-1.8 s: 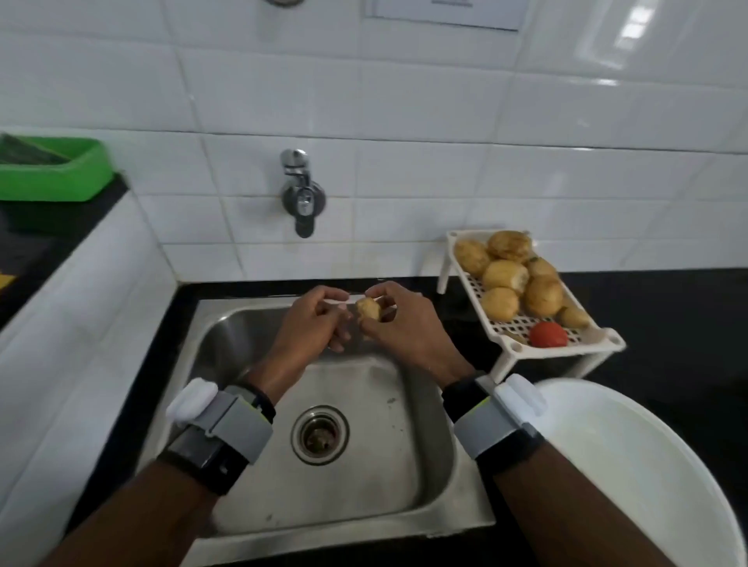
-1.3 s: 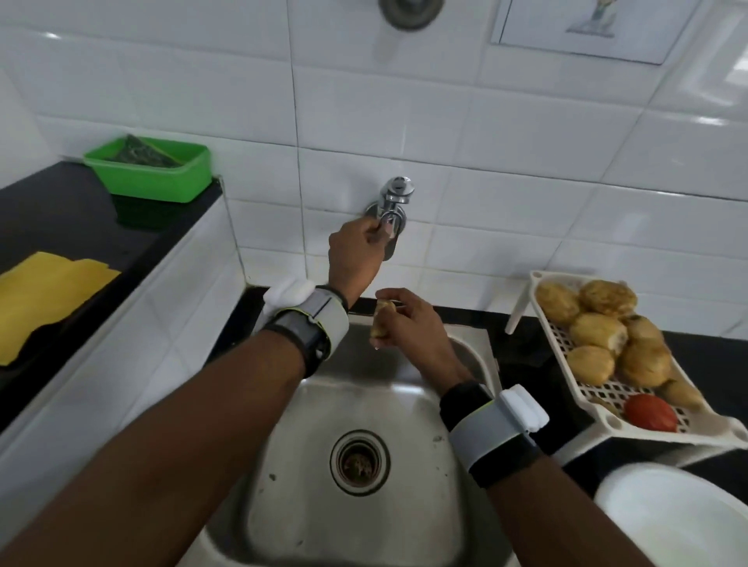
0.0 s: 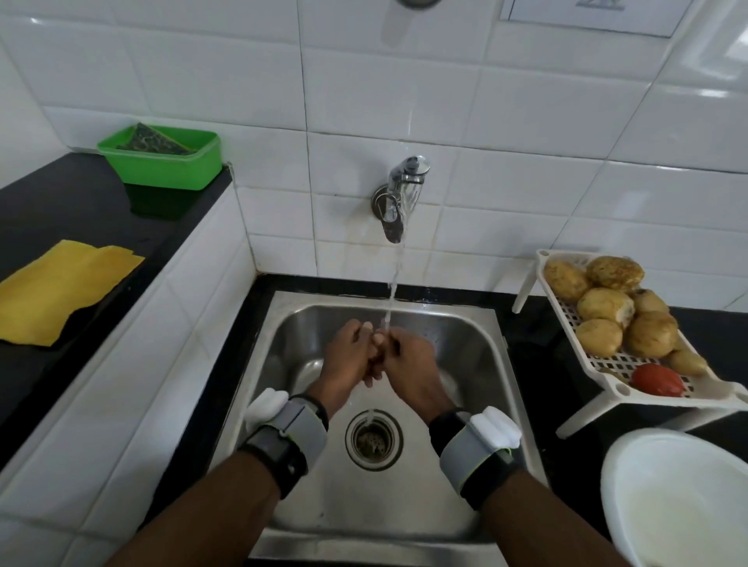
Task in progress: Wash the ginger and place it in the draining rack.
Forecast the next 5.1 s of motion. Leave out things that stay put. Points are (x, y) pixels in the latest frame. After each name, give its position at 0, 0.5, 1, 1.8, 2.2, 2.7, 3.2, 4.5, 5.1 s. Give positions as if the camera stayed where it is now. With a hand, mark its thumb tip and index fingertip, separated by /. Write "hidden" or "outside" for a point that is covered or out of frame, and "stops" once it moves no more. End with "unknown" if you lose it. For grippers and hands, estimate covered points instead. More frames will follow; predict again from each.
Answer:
small ginger piece: (379, 343) (376, 339) (378, 335) (375, 315) (374, 312) (386, 316) (379, 316) (386, 312) (386, 313)
left hand: (369, 322)/(374, 339) (370, 325)/(380, 326) (367, 315)/(376, 318) (364, 297)/(385, 310) (367, 293)/(385, 304) (387, 302)/(397, 308) (365, 300)/(387, 309) (378, 294)/(397, 296) (380, 293)/(395, 300)
right hand: (379, 342)/(373, 351) (379, 327)/(373, 340) (378, 321)/(370, 338) (370, 331)/(365, 307) (368, 332)/(362, 302) (388, 321)/(381, 311) (385, 333)/(383, 325) (386, 321)/(381, 303) (383, 320)/(381, 303)

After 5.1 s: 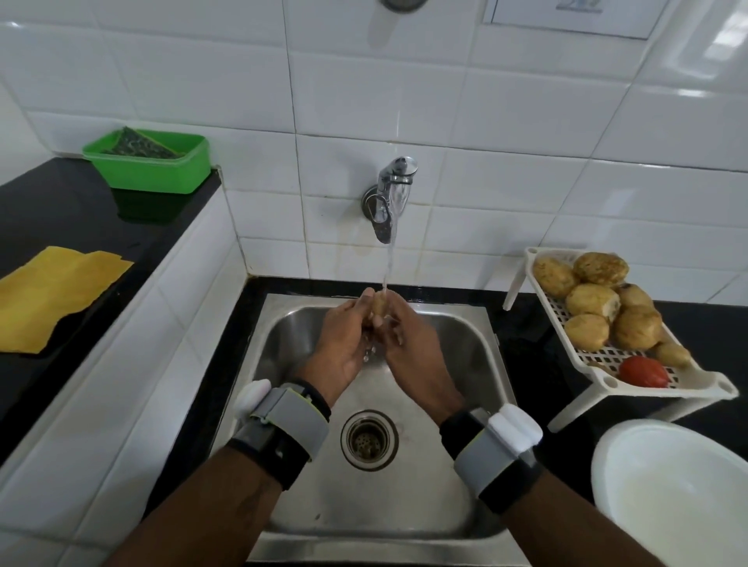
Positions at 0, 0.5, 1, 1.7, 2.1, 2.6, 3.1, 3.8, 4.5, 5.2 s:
small ginger piece: (379, 312) (399, 312) (394, 311) (390, 312) (387, 312) (379, 294) (384, 294) (384, 339) (632, 328) (683, 363)
left hand: (372, 293)/(387, 299) (383, 301)/(391, 286) (378, 300)/(391, 290) (367, 297)/(375, 294) (370, 274)/(378, 261) (370, 244)/(383, 198) (396, 291)/(390, 289) (393, 336)/(385, 331) (553, 336)/(580, 322) (644, 346)/(655, 335)
right hand: (376, 319)/(374, 302) (388, 307)/(385, 305) (386, 312)/(381, 293) (372, 295)/(367, 285) (380, 319)/(378, 305) (370, 301)/(371, 288) (383, 300)/(377, 281) (390, 349)/(388, 328) (634, 344)/(631, 310) (684, 366)/(676, 355)

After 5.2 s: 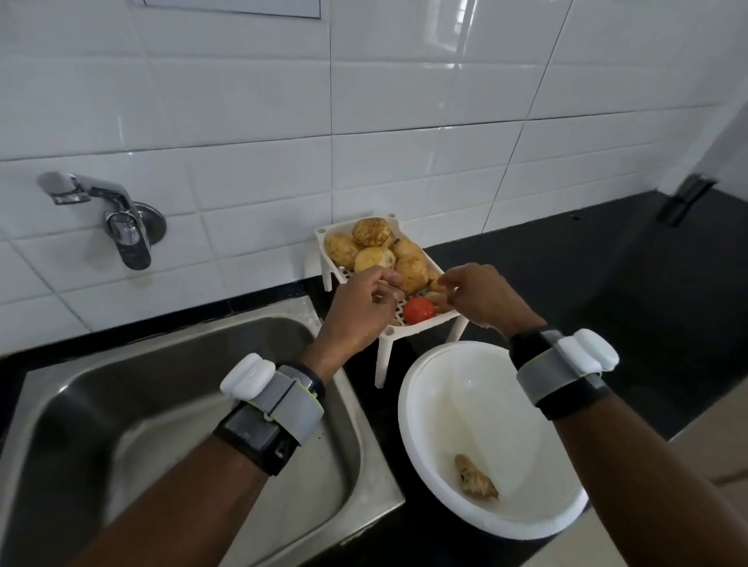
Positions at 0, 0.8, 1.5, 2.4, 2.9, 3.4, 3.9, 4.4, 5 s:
knobby ginger piece: (475, 478) (470, 479) (258, 391) (137, 335) (133, 324) (152, 388) hidden hidden (137, 368)
chrome tap handle: (131, 242) (131, 242) (131, 242) (124, 237) (116, 240) (107, 245) stops
left hand: (396, 292)/(402, 279) (433, 394)/(445, 390) (228, 373)/(245, 366) (113, 227)/(120, 237) (105, 241)/(108, 247) (152, 369)/(178, 368) (158, 366)/(182, 360) (152, 352)/(178, 346) (144, 362)/(160, 361)
right hand: (440, 295)/(436, 287) (456, 479)/(459, 455) (263, 362)/(243, 375) (138, 337)/(141, 324) (135, 332)/(136, 324) (161, 374)/(161, 370) (156, 361)/(147, 372) (157, 351)/(145, 350) (162, 374)/(153, 355)

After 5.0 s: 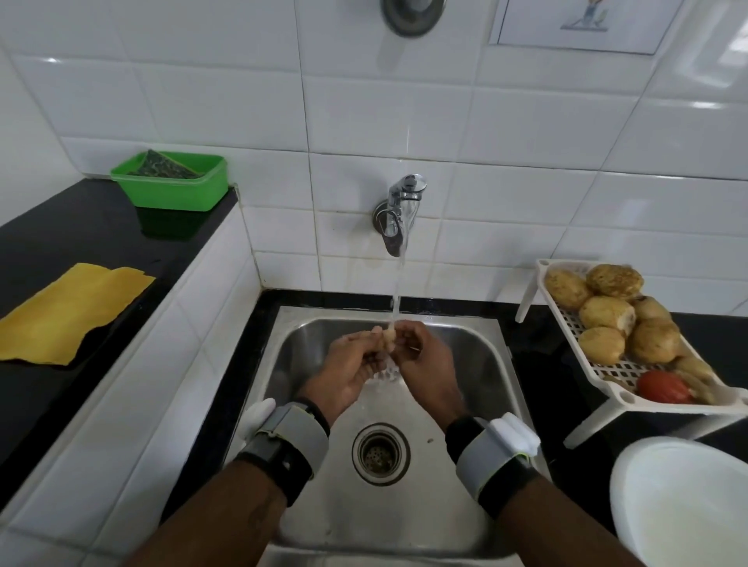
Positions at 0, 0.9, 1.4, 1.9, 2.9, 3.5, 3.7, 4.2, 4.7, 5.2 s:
knobby ginger piece: (388, 339) (386, 343) (384, 346) hidden hidden (385, 321) (385, 321) (384, 323) (395, 326) (413, 365)
left hand: (382, 334)/(391, 338) (386, 327)/(403, 332) (390, 329)/(401, 327) (368, 310)/(386, 325) (381, 298)/(376, 312) (370, 263)/(374, 246) (377, 260)/(389, 217) (383, 262)/(386, 214) (405, 319)/(396, 315) (412, 355)/(408, 355)
right hand: (392, 349)/(390, 331) (393, 322)/(375, 336) (395, 333)/(379, 326) (382, 327)/(365, 327) (390, 304)/(379, 327) (395, 304)/(374, 318) (397, 311)/(377, 308) (390, 308)/(382, 304) (396, 330)/(389, 317) (413, 374)/(405, 356)

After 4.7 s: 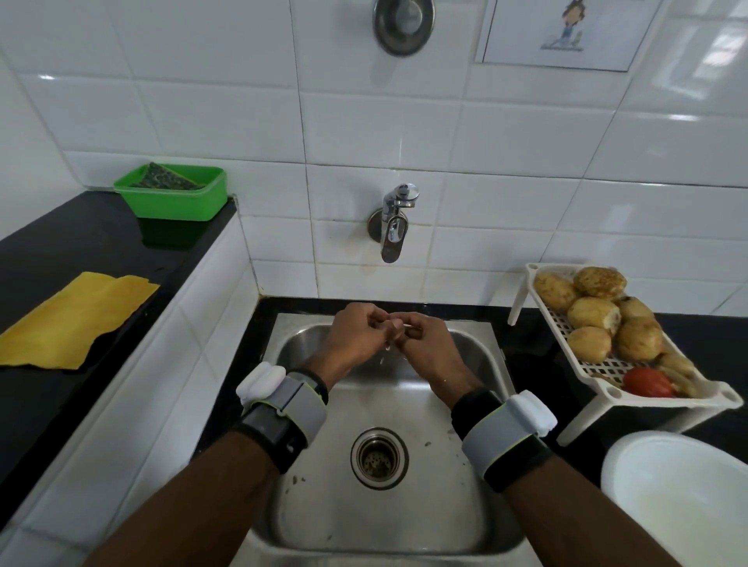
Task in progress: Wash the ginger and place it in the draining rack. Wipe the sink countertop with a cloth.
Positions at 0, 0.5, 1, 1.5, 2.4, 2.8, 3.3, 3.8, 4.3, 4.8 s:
knobby ginger piece: (392, 330) (409, 367) (620, 337) (679, 361) (680, 367) stops
yellow cloth: (76, 314) (76, 314) (76, 314) (76, 314) (76, 314) (76, 314) (112, 299) (320, 493) (404, 531) outside
left hand: (401, 322)/(392, 319) (409, 357)/(405, 357) (542, 342)/(552, 337) (615, 353)/(617, 342) (478, 333)/(482, 318) (197, 302)/(204, 272) (100, 332)/(104, 340) (304, 436)/(307, 442) (362, 495)/(370, 505) outside
right hand: (392, 333)/(385, 321) (410, 376)/(402, 358) (628, 345)/(622, 318) (689, 380)/(687, 354) (492, 343)/(488, 324) (250, 325)/(240, 294) (146, 360)/(107, 336) (317, 449)/(324, 459) (470, 525)/(465, 508) outside

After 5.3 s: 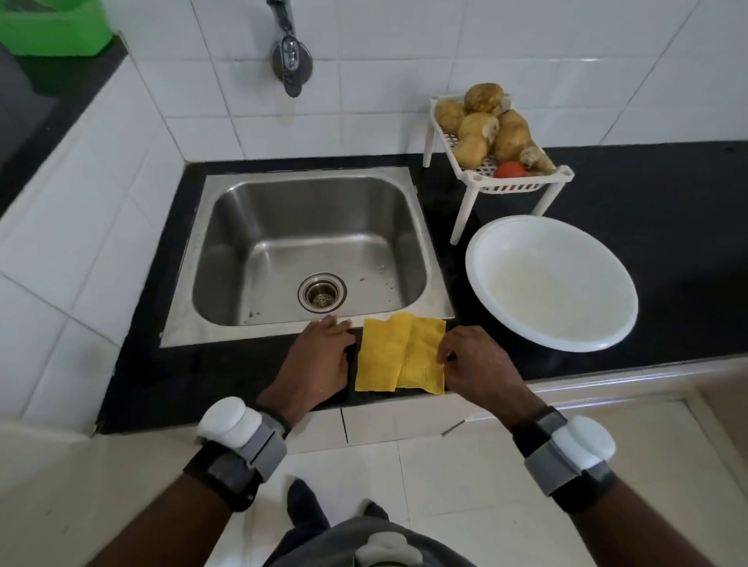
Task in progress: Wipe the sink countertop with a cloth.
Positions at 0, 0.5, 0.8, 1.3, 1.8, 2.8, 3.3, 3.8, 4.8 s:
yellow cloth: (401, 353) (394, 350) (414, 351) (437, 345) (384, 358) (284, 356) (460, 360) (338, 350) (206, 322)
left hand: (343, 351)/(355, 337) (356, 362)/(357, 351) (376, 338)/(382, 318) (349, 339)/(351, 314) (330, 348)/(333, 321) (226, 326)/(232, 301) (316, 326)/(324, 300) (226, 337)/(236, 315) (97, 355)/(107, 332)
right hand: (456, 368)/(441, 362) (415, 372)/(421, 352) (380, 340)/(415, 323) (386, 345)/(434, 312) (338, 380)/(361, 330) (207, 387)/(212, 344) (421, 337)/(473, 322) (278, 340)/(322, 307) (110, 353)/(137, 316)

